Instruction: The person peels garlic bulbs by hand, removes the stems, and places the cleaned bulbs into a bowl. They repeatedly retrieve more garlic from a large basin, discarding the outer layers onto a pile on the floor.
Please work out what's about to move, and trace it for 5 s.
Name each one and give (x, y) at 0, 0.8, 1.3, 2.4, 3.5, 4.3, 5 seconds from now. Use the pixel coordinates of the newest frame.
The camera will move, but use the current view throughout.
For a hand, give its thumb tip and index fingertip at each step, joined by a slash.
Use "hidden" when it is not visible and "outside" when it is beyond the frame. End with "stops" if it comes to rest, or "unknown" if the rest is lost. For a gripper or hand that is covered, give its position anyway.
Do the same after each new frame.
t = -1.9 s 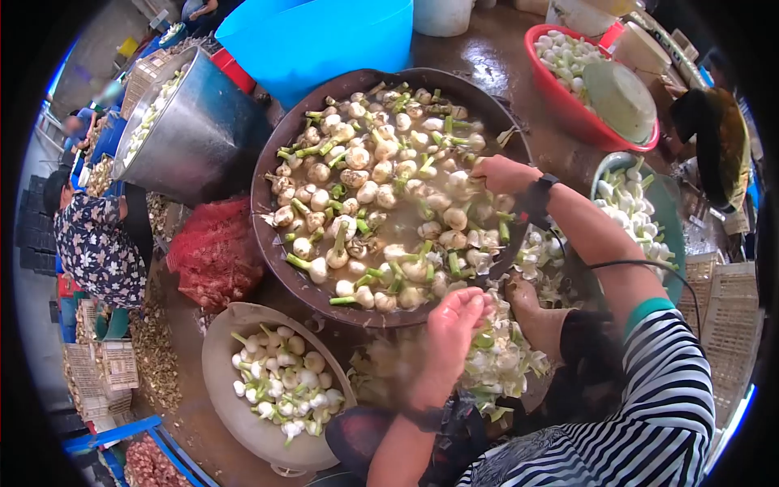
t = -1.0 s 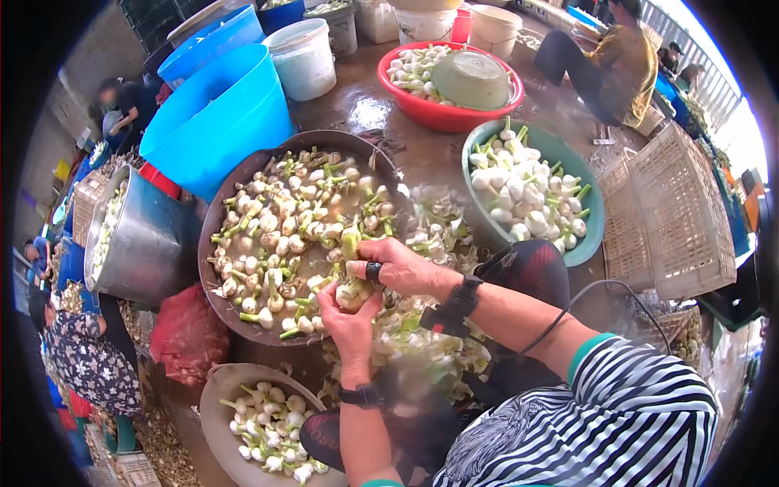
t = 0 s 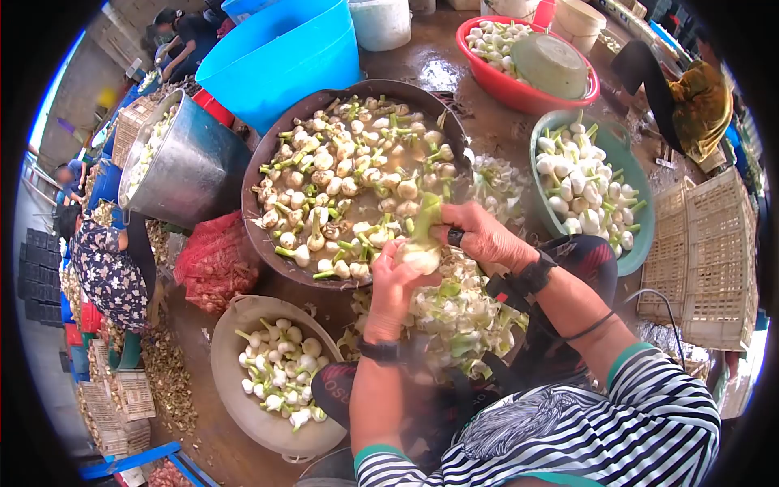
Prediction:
large garlic bulb with green stem: (420, 257) (412, 276) (404, 259) (384, 239) (373, 253) (399, 257) (390, 236)
left hand: (420, 260)/(420, 241) (389, 236)/(408, 233) (373, 234)/(392, 215) (358, 235)/(384, 219) (337, 239)/(349, 229) (385, 225)/(362, 222) (414, 239)/(375, 214)
right hand: (437, 234)/(428, 230) (429, 245)/(414, 233) (438, 255)/(433, 243) (462, 221)/(451, 220) (431, 240)/(416, 234) (404, 191)/(391, 186) (409, 213)/(401, 210)

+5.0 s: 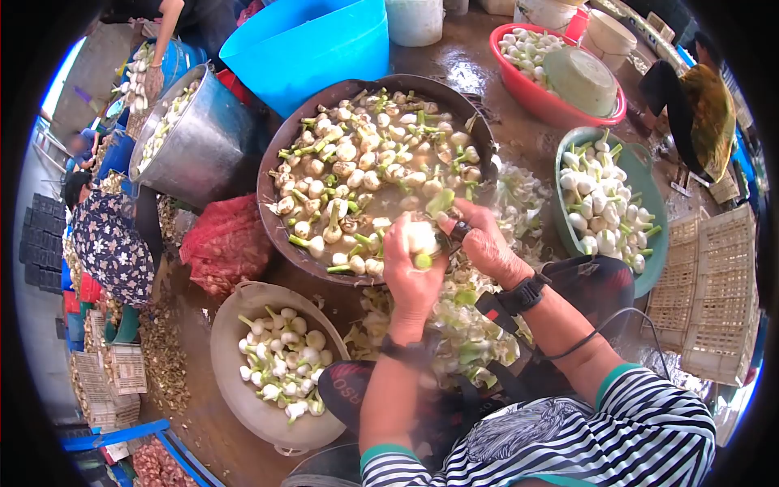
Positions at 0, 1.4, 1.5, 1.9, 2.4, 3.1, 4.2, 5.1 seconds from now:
large garlic bulb with green stem: (420, 239) (430, 277) (420, 266) (391, 264) (413, 266) (437, 287) (433, 283) (423, 274)
garlic bulb with green stem: (441, 209) hidden hidden hidden hidden (426, 243) (442, 232) (478, 216)
left hand: (443, 244)/(408, 214) (421, 247)/(433, 240) (397, 234)/(413, 234) (358, 238)/(369, 235) (389, 236)/(396, 233) (438, 254)/(422, 225) (431, 250)/(422, 229) (416, 253)/(414, 254)
right hand: (443, 217)/(434, 214) (433, 226)/(416, 226) (441, 204)/(426, 197) (488, 310)/(485, 309) (467, 262)/(469, 260) (447, 245)/(427, 209) (452, 253)/(452, 206) (500, 216)/(485, 200)

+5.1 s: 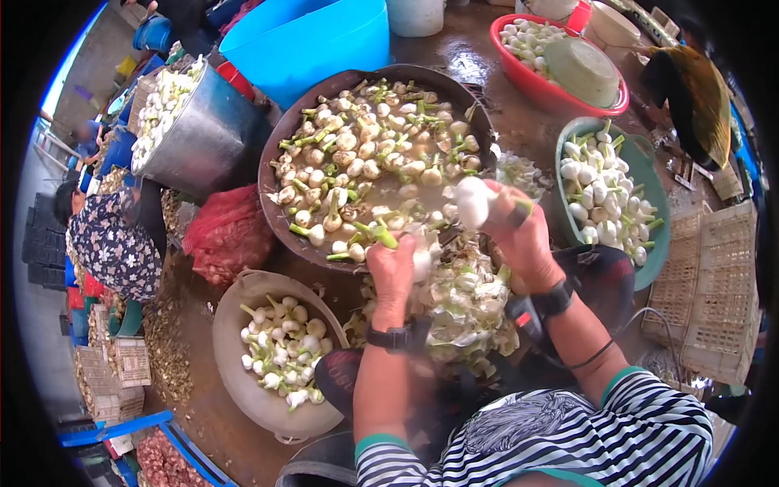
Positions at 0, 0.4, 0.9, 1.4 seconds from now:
large garlic bulb with green stem: (419, 261) (453, 281) (434, 252) (453, 253)
garlic bulb with green stem: (472, 202) (480, 212) (462, 218) (505, 202)
left hand: (412, 239)/(410, 240) (465, 260)/(459, 239) (450, 237)/(442, 229) (441, 223)/(447, 228)
right hand: (494, 202)/(479, 186) (505, 198)/(489, 193) (470, 227)/(473, 206) (524, 195)/(515, 183)

